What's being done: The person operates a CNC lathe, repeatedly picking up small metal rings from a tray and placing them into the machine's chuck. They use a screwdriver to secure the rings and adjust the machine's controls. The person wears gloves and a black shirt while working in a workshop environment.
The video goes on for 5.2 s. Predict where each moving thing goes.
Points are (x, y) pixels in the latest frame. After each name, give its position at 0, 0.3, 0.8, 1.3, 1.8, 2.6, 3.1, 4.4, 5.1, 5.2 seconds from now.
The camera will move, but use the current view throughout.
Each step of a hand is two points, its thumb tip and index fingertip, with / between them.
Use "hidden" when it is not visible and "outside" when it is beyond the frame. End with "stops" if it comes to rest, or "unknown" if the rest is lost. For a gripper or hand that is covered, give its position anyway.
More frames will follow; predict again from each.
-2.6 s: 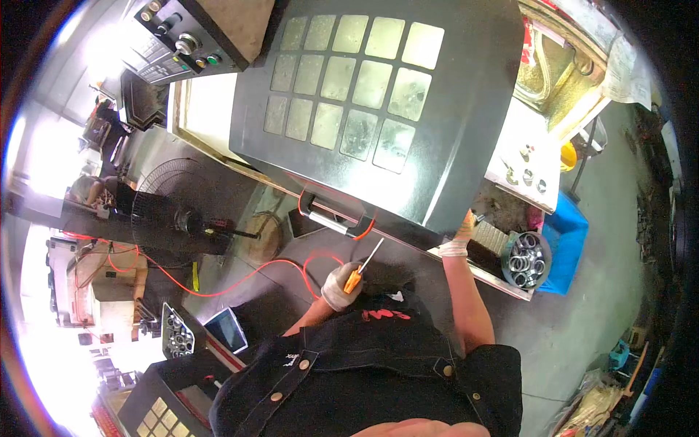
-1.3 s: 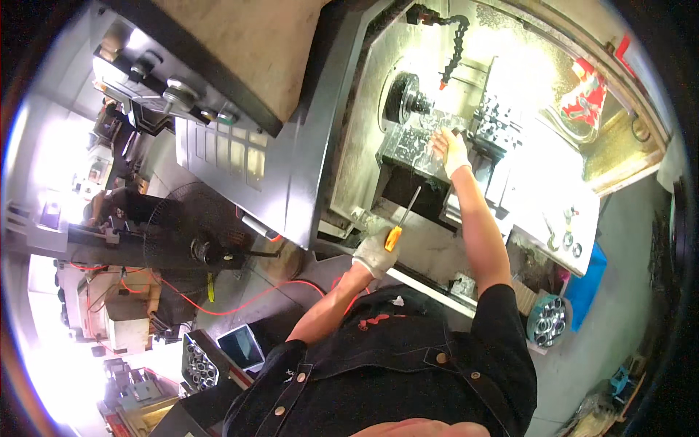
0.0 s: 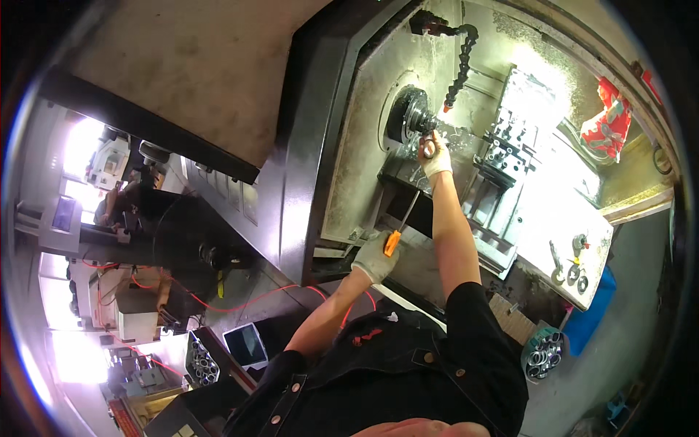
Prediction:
orange air blow gun with metal nozzle: (393, 240) (390, 250) (384, 259) (382, 257) (387, 244) (377, 271) (378, 279) (379, 292) (377, 285) (377, 284)
shiny machined metal ring: (429, 149) (440, 157) (424, 213) (425, 253) (425, 297) (430, 152) (423, 147) hidden hidden hidden
small metal ring: hidden hidden (424, 202) (399, 274) (439, 274) (441, 138) (439, 132) (474, 120) (410, 239) (412, 241)
left hand: (398, 248)/(392, 239) (394, 257)/(389, 247) (389, 266)/(386, 256) (389, 263)/(385, 253) (392, 253)/(387, 243) (382, 279)/(378, 269) (382, 286)/(377, 274) (384, 300)/(380, 287) (382, 293)/(379, 278) (382, 293)/(379, 278)
right hand: (434, 132)/(433, 136) (447, 142)/(448, 143) (417, 221)/(419, 216) (406, 283)/(407, 277) (430, 280)/(429, 280) (427, 137)/(432, 135) (420, 134)/(429, 128) (466, 114)/(465, 118) (401, 246)/(403, 252) (403, 248)/(406, 252)

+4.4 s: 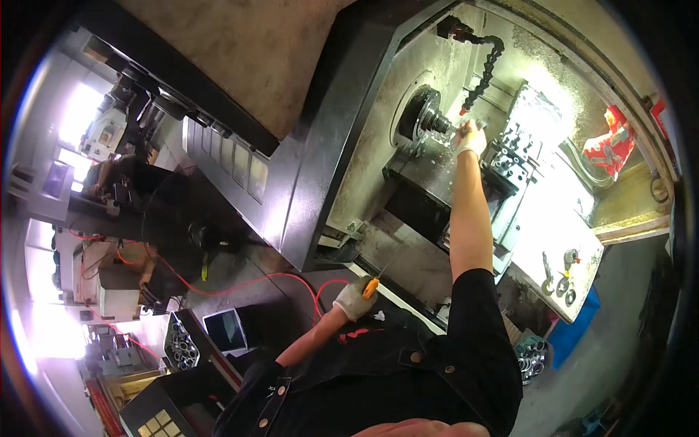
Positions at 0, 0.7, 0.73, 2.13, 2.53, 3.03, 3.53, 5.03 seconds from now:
orange air blow gun with metal nozzle: (371, 286) (370, 279) (370, 278) (368, 275) (364, 284) (373, 271) (384, 240) (410, 175)
small metal ring: (476, 126) (405, 236) (406, 239) (458, 122) (459, 121) (435, 177) (442, 127) (442, 144)
left hand: (376, 294)/(372, 282) (375, 288)/(373, 273) (375, 287)/(372, 273) (372, 282)/(368, 271) (371, 290)/(366, 279) (378, 278)/(375, 266) (389, 248)/(385, 239) (405, 188)/(401, 180)
right hand: (469, 119)/(468, 123) (395, 243)/(397, 248) (397, 245)/(399, 249) (444, 123)/(450, 123) (446, 126)/(454, 121) (423, 180)/(426, 176) (441, 124)/(448, 133) (443, 141)/(441, 141)

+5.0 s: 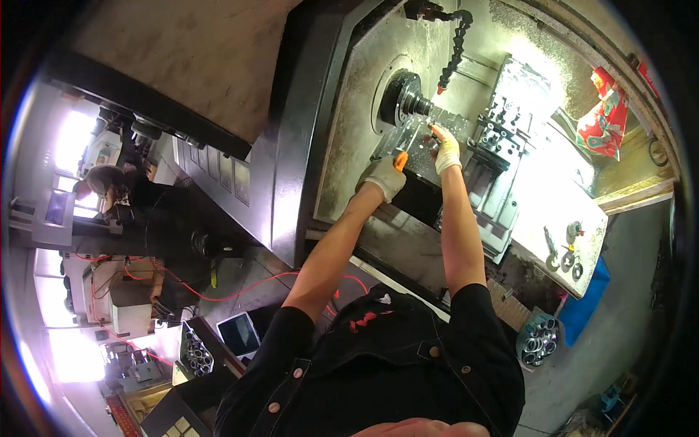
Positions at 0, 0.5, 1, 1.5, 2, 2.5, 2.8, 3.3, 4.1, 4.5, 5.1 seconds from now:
orange air blow gun with metal nozzle: (401, 161) (401, 168) (403, 165) (401, 166) (392, 200) (390, 206) (396, 202) (398, 196) (222, 260) (222, 184) (216, 186)
shiny machined metal ring: (433, 145) (437, 141) (436, 141) (434, 131) (433, 128) (431, 128) (429, 128) (427, 129) (451, 144) (447, 134) (433, 139)
small metal ring: (433, 127) (438, 120) (435, 119) (444, 112) (437, 106) (435, 107) (435, 106) (430, 107) (436, 113) (429, 109) (428, 109)
left hand: (397, 174)/(393, 166) (398, 182)/(393, 176) (398, 179)/(393, 172) (397, 179)/(393, 170) (392, 209)/(387, 199) (393, 215)/(388, 205) (397, 209)/(392, 199) (399, 204)/(396, 192) (243, 258)/(238, 246) (220, 183)/(217, 166) (220, 180)/(218, 165)
right hand: (433, 124)/(431, 124) (442, 120)/(438, 119) (440, 122)/(437, 122) (433, 116)/(441, 110) (427, 117)/(434, 101) (427, 119)/(437, 102) (426, 118)/(435, 101) (426, 105)/(426, 107) (435, 122)/(446, 105) (436, 106)/(438, 104) (431, 109)/(435, 106)

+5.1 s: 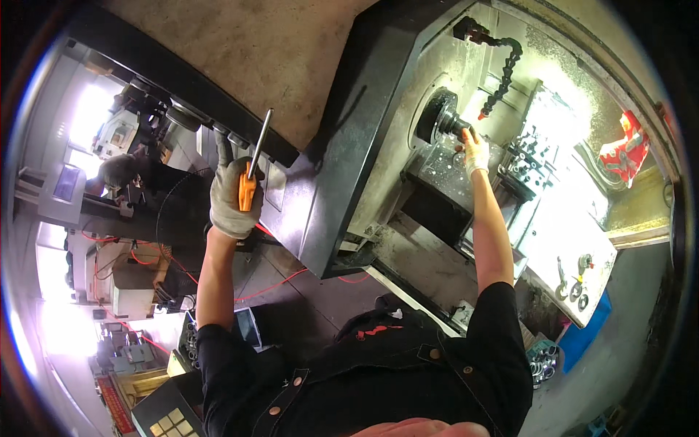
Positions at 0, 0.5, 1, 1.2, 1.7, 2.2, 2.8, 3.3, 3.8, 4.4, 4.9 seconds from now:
orange air blow gun with metal nozzle: (248, 186) (278, 175) (290, 169) (260, 179) (341, 313) (420, 386) (432, 396) (430, 406) (353, 408) (283, 397) (225, 394)
glossy gray sliding lathe door with grid window: (291, 194) (291, 194) (273, 175) (263, 173) (348, 214) (453, 354) stops
dark sliding lathe door with grid window: (175, 413) (175, 413) (175, 413) (175, 413) (175, 413) (175, 413) (175, 413) (175, 413) (175, 413) (174, 436) outside
shiny machined metal ring: (461, 158) (431, 216) (355, 290) (358, 290) (402, 337) (490, 388) (534, 365) hidden hidden hidden hidden
left hand: (253, 180)/(253, 164) (279, 177)/(277, 154) (290, 182)/(284, 153) (273, 191)/(259, 156) (347, 316)/(350, 290) (415, 387)/(430, 385) (425, 397)/(441, 395) (425, 406)/(437, 408) (351, 404)/(354, 414) (281, 389)/(277, 396) (225, 390)/(220, 393)
right hand: (463, 129)/(466, 125) (424, 190)/(421, 186) (332, 271)/(335, 264) (336, 268)/(340, 259) (393, 314)/(400, 297) (509, 385)/(509, 377) (527, 368)/(536, 360) (409, 415)/(410, 412) (284, 365)/(285, 365) (209, 377)/(196, 374) (217, 382)/(215, 391)

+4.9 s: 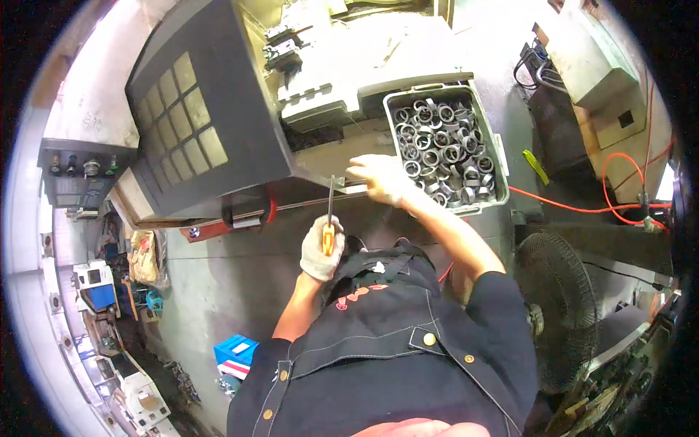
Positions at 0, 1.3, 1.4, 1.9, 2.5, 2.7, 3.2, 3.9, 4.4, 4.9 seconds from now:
orange air blow gun with metal nozzle: (329, 236) (271, 148) (264, 141) (256, 146) (251, 145) (248, 143) (250, 139) (247, 130) (269, 178) (276, 188)
dark sliding lathe door with grid window: (202, 126) (158, 167) stops
dark metal ring: hidden (304, 138) (300, 133) (259, 70) (247, 65) (246, 66) (257, 84) (254, 79) (248, 76) (246, 77)
small machined steel ring: hidden (224, 76) (224, 76) (224, 76) (228, 74) (229, 75) (245, 86) (239, 86) (237, 82) hidden
left hand: (337, 236)/(336, 223) (273, 160)/(270, 154) (266, 149)/(264, 147) (258, 150)/(254, 149) (253, 150)/(249, 150) (251, 147)/(246, 146) (253, 144)/(249, 143) (249, 134)/(244, 133) (273, 180)/(266, 173) (282, 189)/(273, 183)
right hand: (372, 179)/(358, 162) (306, 133)/(303, 140) (300, 126)/(298, 133) (243, 81)/(254, 72) (239, 83)/(245, 68) (241, 85)/(245, 69) (252, 80)/(254, 85) (243, 83)/(249, 81) (239, 84)/(244, 78) (239, 86)/(243, 78)

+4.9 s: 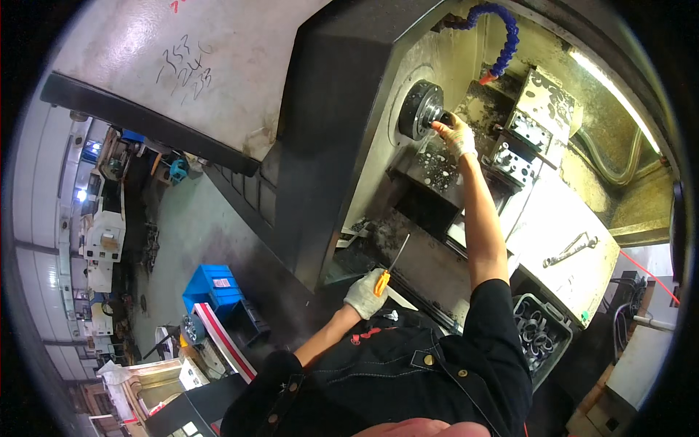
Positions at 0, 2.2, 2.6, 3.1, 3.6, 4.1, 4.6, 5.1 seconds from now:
orange air blow gun with metal nozzle: (382, 282) (228, 199) (227, 200) (223, 202) (236, 189) (266, 193) (255, 184) (296, 295)
dark sliding lathe door with grid window: (282, 202) (282, 202) (282, 202) (282, 202) (282, 202) (257, 202) (258, 206) (303, 241)
small machined steel ring: hidden (446, 139) hidden hidden hidden (333, 297) (330, 309) (367, 347)
left hand: (386, 289)/(383, 273) (233, 193)/(211, 159) (230, 190)/(227, 173) (234, 195)/(214, 170) (247, 195)/(227, 166) (272, 196)/(261, 178) (264, 194)/(253, 177) (302, 302)/(297, 289)
right hand: (432, 125)/(440, 116) (441, 121)/(444, 118) (438, 124)/(443, 119) (439, 125)/(444, 119) (442, 142)/(451, 137) (342, 276)/(344, 270) (340, 280)/(344, 260) (377, 308)/(379, 285)

